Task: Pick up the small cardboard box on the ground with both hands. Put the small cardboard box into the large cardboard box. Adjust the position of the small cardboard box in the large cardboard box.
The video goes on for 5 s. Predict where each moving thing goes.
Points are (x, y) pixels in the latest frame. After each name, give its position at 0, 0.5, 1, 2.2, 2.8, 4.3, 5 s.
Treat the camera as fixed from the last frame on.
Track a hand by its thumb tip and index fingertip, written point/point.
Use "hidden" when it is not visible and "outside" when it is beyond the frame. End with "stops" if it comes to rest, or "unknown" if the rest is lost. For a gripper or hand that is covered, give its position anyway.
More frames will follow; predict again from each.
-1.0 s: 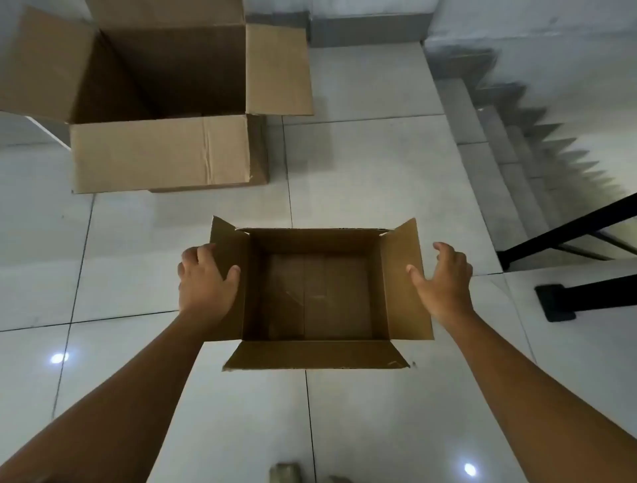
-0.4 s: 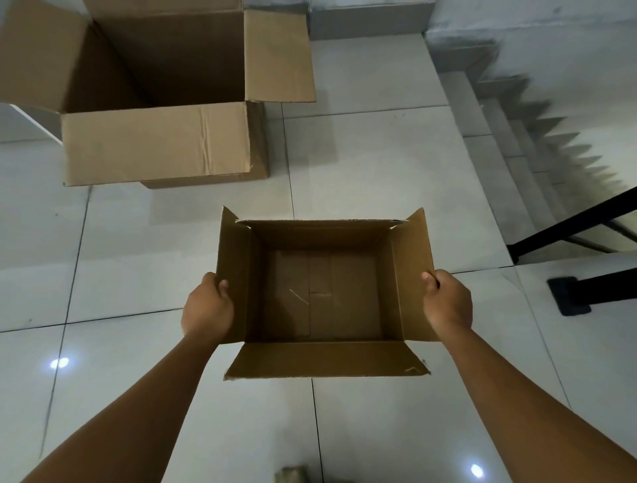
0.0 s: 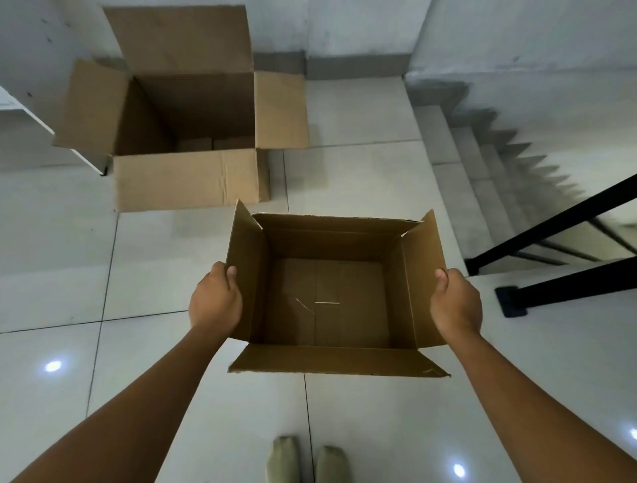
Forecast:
small cardboard box: (336, 294) (276, 129) (146, 28) (186, 122) (184, 123) (129, 63) (109, 47)
large cardboard box: (189, 119) (189, 119) (189, 119) (189, 119) (189, 119) (130, 63) (110, 46)
left hand: (229, 263)/(227, 278) (111, 78)/(119, 105) (24, 1)/(35, 26) (118, 114)/(115, 116) (120, 149)/(98, 141) (109, 104)/(64, 84) (89, 96)/(52, 77)
right hand: (442, 269)/(438, 279) (438, 95)/(431, 120) (255, 0)/(263, 21) (251, 114)/(256, 120) (241, 136)/(262, 128) (177, 94)/(208, 77) (156, 74)/(185, 59)

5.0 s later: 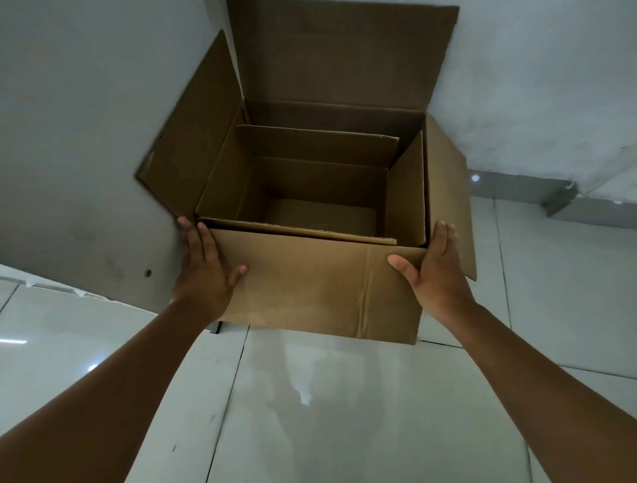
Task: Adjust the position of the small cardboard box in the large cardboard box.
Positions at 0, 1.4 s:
large cardboard box: (315, 184) (326, 176)
left hand: (245, 262)/(195, 222) (247, 259)/(226, 232)
right hand: (390, 254)/(439, 218) (423, 250)/(452, 220)

